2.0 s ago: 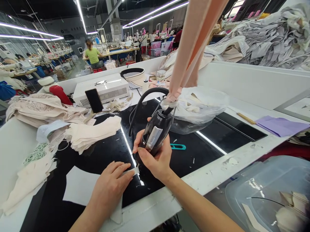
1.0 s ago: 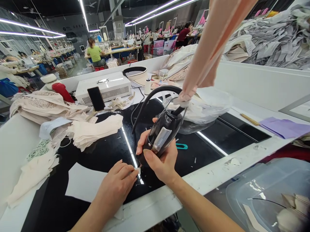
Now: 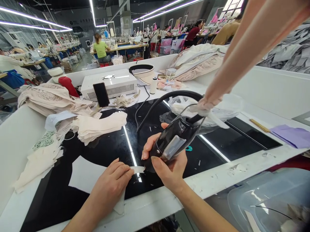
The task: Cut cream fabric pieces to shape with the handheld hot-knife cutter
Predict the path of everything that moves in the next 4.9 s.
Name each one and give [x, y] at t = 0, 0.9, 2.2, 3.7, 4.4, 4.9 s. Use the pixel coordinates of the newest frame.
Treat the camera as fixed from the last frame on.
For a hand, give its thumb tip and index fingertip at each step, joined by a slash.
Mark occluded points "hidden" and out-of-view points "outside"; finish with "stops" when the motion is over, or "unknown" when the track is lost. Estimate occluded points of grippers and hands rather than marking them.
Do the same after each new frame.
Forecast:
black handheld hot-knife cutter: [172, 140] [159, 136] [164, 146] [178, 155] [183, 158] [172, 161]
curved cream fabric piece: [91, 176] [96, 176] [94, 176] [95, 178] [101, 171] [102, 173]
left hand: [129, 175]/[135, 173] [129, 179]/[135, 178] [129, 180]/[135, 178] [120, 185]/[130, 181] [123, 178]/[132, 175] [134, 200]/[135, 180]
right hand: [149, 153]/[161, 137] [142, 147]/[152, 125] [143, 159]/[155, 129] [149, 167]/[163, 136] [145, 169]/[163, 142] [142, 170]/[159, 145]

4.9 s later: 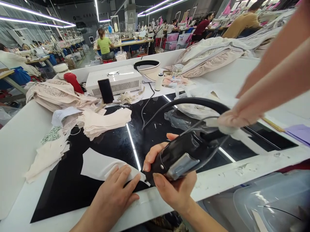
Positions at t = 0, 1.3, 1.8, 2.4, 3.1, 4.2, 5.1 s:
black handheld hot-knife cutter: [182, 157] [164, 140] [168, 143] [160, 139] [152, 134] [147, 134] [181, 143]
curved cream fabric piece: [108, 168] [107, 167] [107, 167] [107, 166] [107, 166] [107, 166] [123, 164]
left hand: [139, 194]/[139, 175] [134, 192]/[139, 175] [134, 191]/[139, 176] [133, 190]/[139, 175] [137, 191]/[140, 177] [131, 187]/[137, 175] [125, 179]/[134, 176]
right hand: [150, 166]/[168, 141] [138, 153]/[154, 136] [142, 153]/[158, 135] [137, 149]/[149, 138] [129, 145]/[141, 133] [127, 143]/[138, 130] [158, 154]/[170, 130]

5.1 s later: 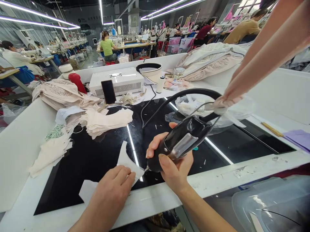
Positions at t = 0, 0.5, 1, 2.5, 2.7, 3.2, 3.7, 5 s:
black handheld hot-knife cutter: [180, 142] [178, 143] [182, 146] [167, 141] [167, 142] [166, 139] [158, 133] [150, 135]
curved cream fabric piece: [124, 162] [122, 162] [122, 162] [124, 165] [132, 177] [133, 178] [134, 177] [126, 187]
left hand: [126, 177]/[134, 175] [136, 178]/[142, 173] [136, 181]/[142, 173] [138, 190]/[140, 175] [133, 184]/[134, 173] [133, 186]/[137, 172] [133, 188]/[136, 173] [105, 171]/[126, 168]
right hand: [159, 152]/[170, 130] [156, 157]/[168, 137] [158, 158]/[169, 131] [144, 150]/[156, 127] [145, 152]/[158, 127] [145, 149]/[155, 128] [136, 143]/[147, 126] [130, 143]/[142, 133]

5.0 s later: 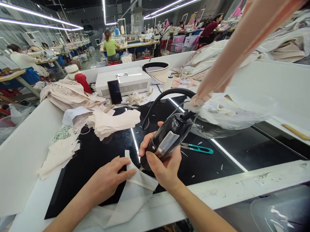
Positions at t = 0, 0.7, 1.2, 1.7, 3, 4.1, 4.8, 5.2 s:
black handheld hot-knife cutter: [166, 139] [153, 132] [148, 128] [174, 117] [221, 110] stops
curved cream fabric piece: [136, 192] [136, 190] [136, 190] [142, 185] [146, 184] [140, 205] [139, 207] [138, 208]
teal thread snips: [198, 148] [198, 148] [198, 148] [198, 148] [204, 156] [164, 185] [163, 184] [162, 184]
left hand: [112, 174]/[135, 171] [117, 171]/[136, 170] [115, 171]/[135, 170] [138, 171]/[142, 169] [157, 178]/[154, 183] [160, 189]/[164, 190] [161, 186]/[163, 188] [160, 188]/[162, 191]
right hand: [144, 148]/[157, 137] [134, 142]/[145, 127] [130, 138]/[140, 123] [157, 138]/[162, 119] [211, 161]/[195, 153] [170, 186]/[157, 184] [169, 185]/[156, 182] [169, 185]/[156, 179]

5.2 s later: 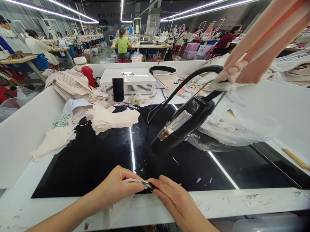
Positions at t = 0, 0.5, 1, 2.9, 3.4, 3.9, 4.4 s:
curved cream fabric piece: [121, 203] [122, 205] [122, 207] [124, 160] [106, 108] [112, 116] [113, 118]
left hand: [145, 188]/[148, 192] [147, 187]/[144, 199] [146, 190]/[142, 203] [126, 160]/[127, 160] [93, 100]/[97, 103] [101, 118]/[106, 118] [83, 115]/[90, 113]

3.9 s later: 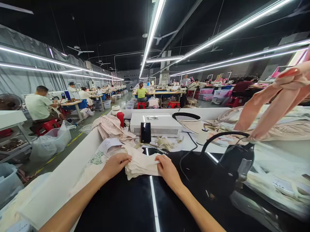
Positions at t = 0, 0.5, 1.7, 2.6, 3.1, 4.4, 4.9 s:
cream fabric piece with seam: hidden hidden [103, 175] outside outside outside outside
left hand: [129, 160]/[133, 161] [114, 154]/[119, 153] [104, 161]/[103, 162] [156, 225]/[161, 219] [158, 231]/[152, 220] outside [171, 226]/outside
right hand: [161, 163]/[155, 163] [165, 172]/[152, 166] [148, 215]/[142, 220] outside outside outside outside

